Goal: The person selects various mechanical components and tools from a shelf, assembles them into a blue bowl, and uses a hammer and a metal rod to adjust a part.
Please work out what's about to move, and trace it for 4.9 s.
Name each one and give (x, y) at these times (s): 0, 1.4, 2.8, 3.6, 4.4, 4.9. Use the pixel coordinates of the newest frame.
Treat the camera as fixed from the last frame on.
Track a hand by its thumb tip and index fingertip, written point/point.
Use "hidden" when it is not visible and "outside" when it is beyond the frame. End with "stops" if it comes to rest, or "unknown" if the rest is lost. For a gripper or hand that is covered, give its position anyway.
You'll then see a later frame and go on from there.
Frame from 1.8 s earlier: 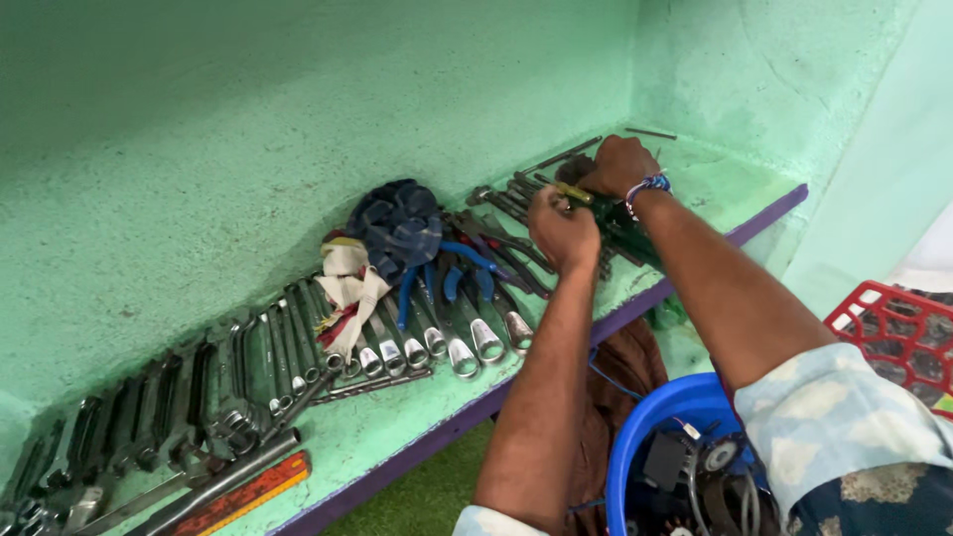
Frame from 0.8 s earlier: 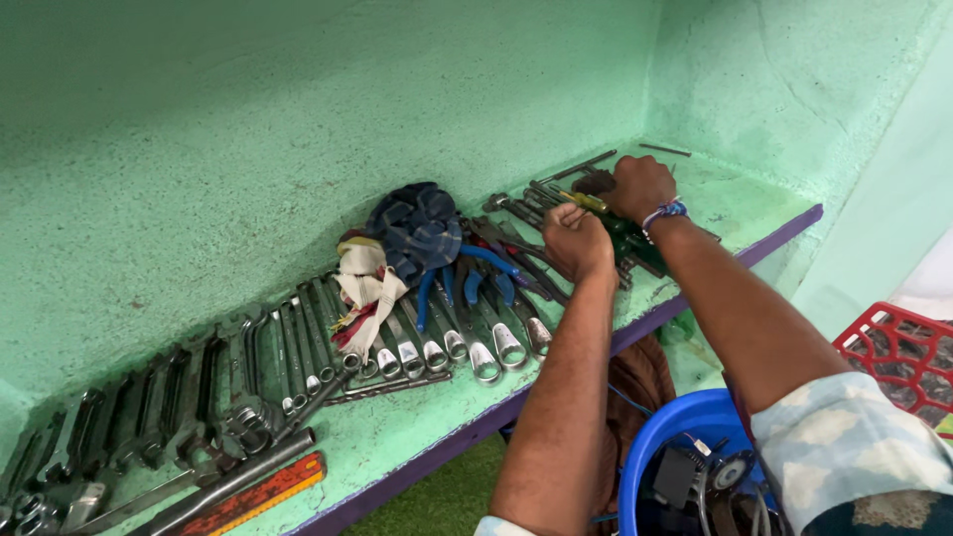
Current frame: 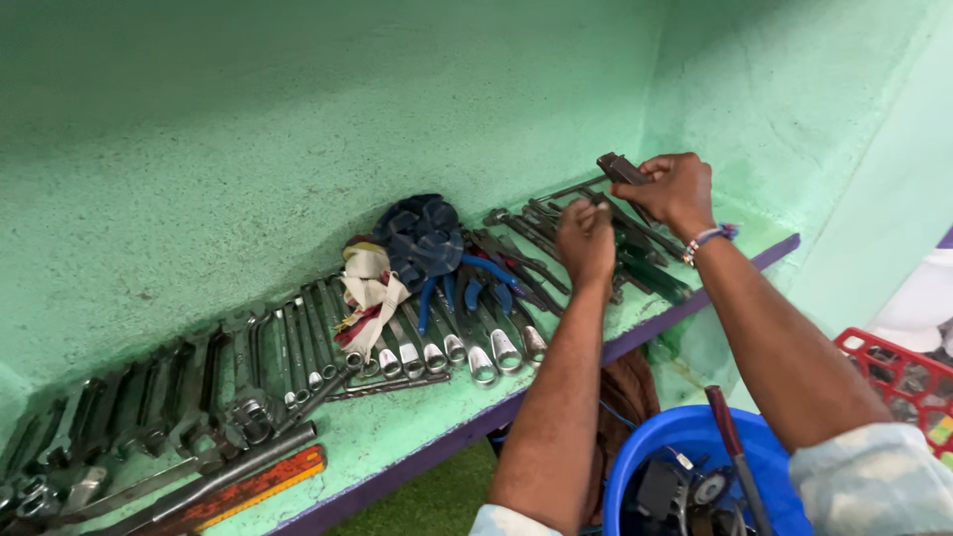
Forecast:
thick dark metal bar: (628, 174) (673, 500) outside outside stops
left hand: (597, 210)/(586, 202) (689, 522)/(674, 478) outside outside outside/(697, 520) (683, 291)/(649, 238)
right hand: (618, 189)/(642, 182) (742, 474)/(738, 465) (725, 509)/(723, 497) (852, 519)/(896, 505) (776, 471)/(787, 456) (713, 267)/(714, 258)

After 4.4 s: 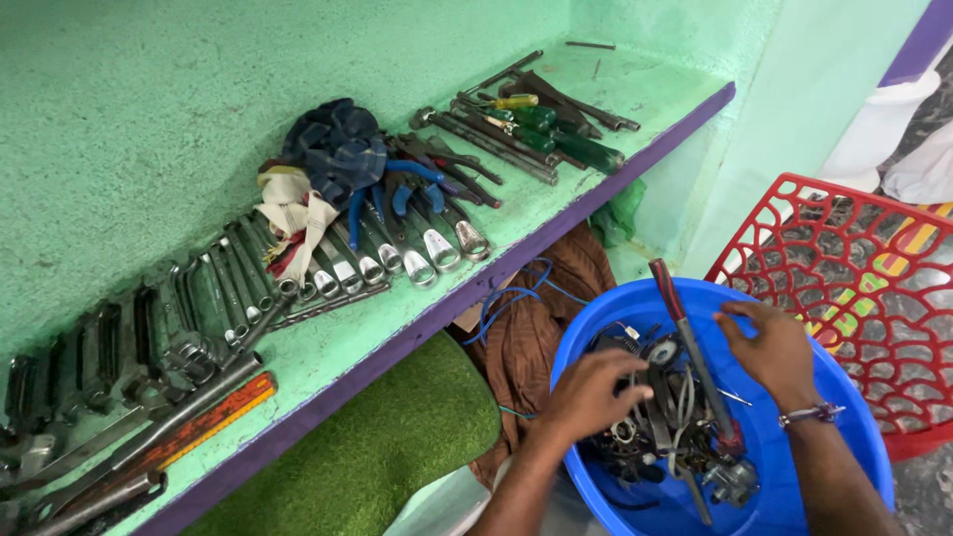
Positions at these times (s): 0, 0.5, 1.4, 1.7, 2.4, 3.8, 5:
thin metal rod: (590, 45) (590, 45) (587, 45) (605, 71) (673, 138) (644, 385) hidden
left hand: (649, 396)/(644, 369) (615, 158)/(578, 108) (616, 189)/(553, 117) (619, 189)/(562, 116) (621, 208)/(612, 172) (636, 416)/(631, 396) (566, 125)/(541, 89)
right hand: (716, 318)/(726, 304) (645, 131)/(647, 121) (591, 67)/(595, 56) (620, 80)/(611, 76) (677, 135)/(676, 128) (647, 422)/(637, 396) (557, 86)/(566, 72)

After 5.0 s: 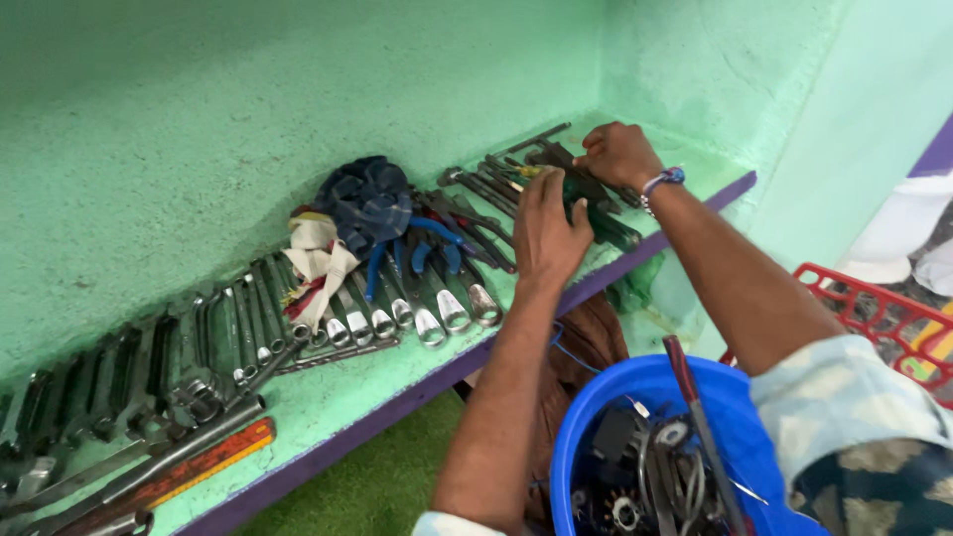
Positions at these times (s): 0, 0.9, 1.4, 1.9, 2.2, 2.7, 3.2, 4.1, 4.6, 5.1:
short flat dark metal bar: (573, 162) (605, 165) (654, 356) (634, 440) (637, 457) (645, 464) hidden hidden hidden hidden
small T-handle socket wrench: (595, 177) (595, 177) (595, 177) (595, 177) (595, 177) (595, 177) (595, 177) (580, 173) (606, 158) (675, 195)
left hand: (583, 204)/(561, 169) (611, 213)/(562, 160) (646, 365)/(627, 340) (639, 440)/(632, 423) (631, 447)/(627, 433) (641, 449)/(631, 430) (643, 399)/(640, 395) (574, 239)/(573, 213) (584, 246)/(571, 217) (608, 274)/(604, 256)
right hand: (576, 162)/(585, 150) (613, 157)/(601, 167) (663, 355)/(648, 350) (643, 441)/(634, 427) (639, 454)/(630, 439) (660, 456)/(651, 442) (658, 401)/(650, 385) (602, 190)/(601, 186) (612, 165)/(632, 170) (707, 275)/(712, 287)

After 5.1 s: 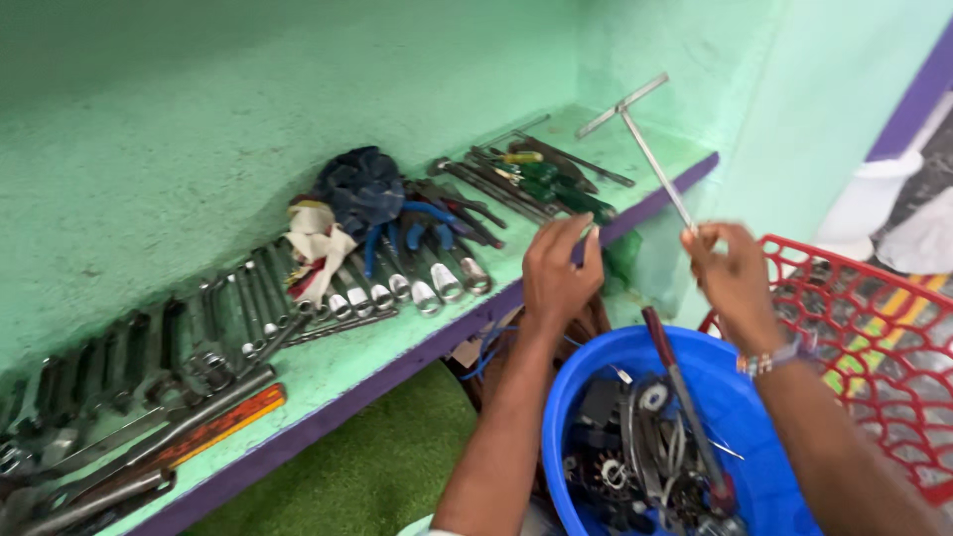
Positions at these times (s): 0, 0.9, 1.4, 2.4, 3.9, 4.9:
small T-handle socket wrench: (657, 168) (642, 373) (635, 385) (617, 428) (616, 414) (616, 414)
long T-handle socket wrench: (576, 159) (576, 159) (576, 159) (576, 159) (576, 155) (578, 126)
left hand: (596, 232)/(593, 216) (657, 403)/(651, 379) (647, 408)/(640, 389) (611, 437)/(609, 430) (605, 183)/(613, 158) (612, 192)/(615, 163)
right hand: (685, 237)/(690, 249) (657, 441)/(659, 427) (644, 449)/(647, 434) (643, 460)/(641, 449) (621, 167)/(616, 156) (598, 147)/(606, 146)

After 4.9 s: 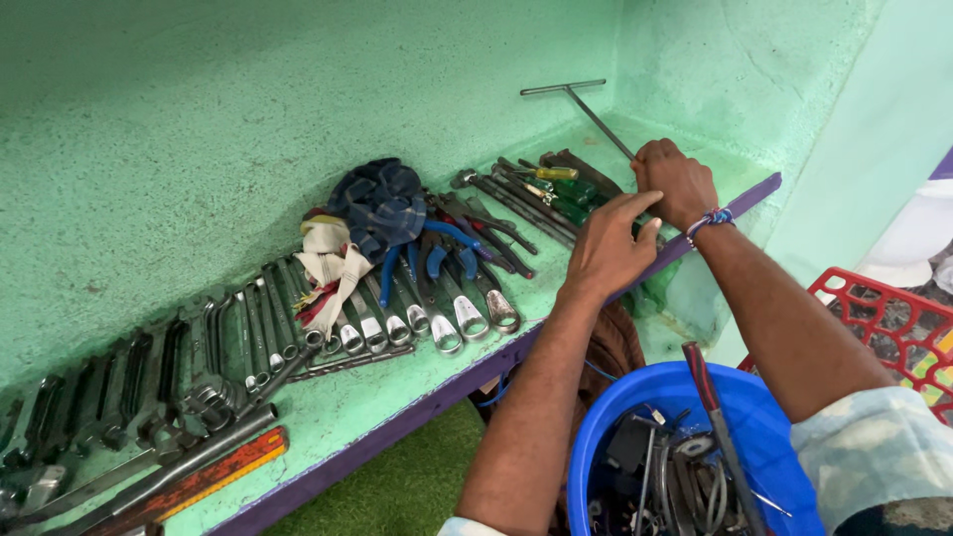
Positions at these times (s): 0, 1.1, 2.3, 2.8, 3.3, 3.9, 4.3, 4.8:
long T-handle socket wrench: (610, 136) (714, 238) (694, 475) (665, 498) (658, 503) (655, 501) (654, 515) (659, 495)
left hand: (654, 224)/(659, 191) (702, 303)/(665, 244) (715, 477)/(700, 444) (688, 495)/(682, 463) (680, 492)/(678, 471) (680, 506)/(673, 495) (673, 520)/(667, 494) (681, 471)/(687, 450)
right hand: (635, 164)/(644, 162) (739, 328)/(722, 336) (716, 521)/(702, 483) (685, 531)/(679, 493) outside/(668, 511) (673, 528)/(681, 512) outside/(690, 520) (684, 481)/(690, 476)

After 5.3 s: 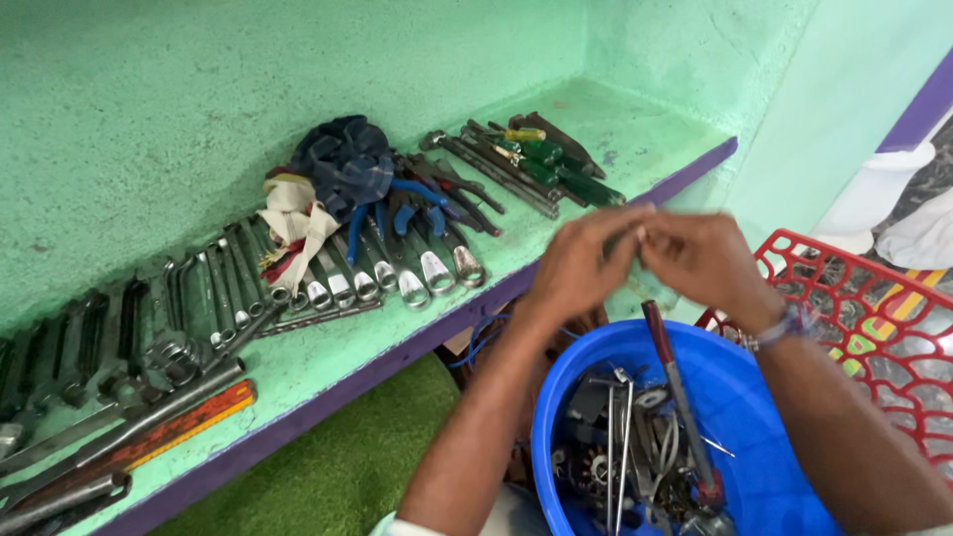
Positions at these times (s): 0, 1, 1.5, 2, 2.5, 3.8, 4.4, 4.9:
long flat metal chisel: (564, 143) (571, 135) (611, 142) (666, 216) (637, 352) (640, 396) (616, 415) (613, 421)
left hand: (637, 236)/(648, 209) (573, 152)/(575, 112) (578, 154)/(584, 120) (622, 316)/(620, 294) (652, 407)/(631, 374) (650, 431)/(666, 413) (628, 456)/(615, 429) (632, 447)/(613, 432)
right hand: (644, 245)/(640, 233) (568, 136)/(566, 119) (608, 146)/(604, 136) (668, 216)/(670, 211) (649, 363)/(647, 346) (658, 390)/(649, 368) (630, 413)/(621, 401) (626, 417)/(614, 408)

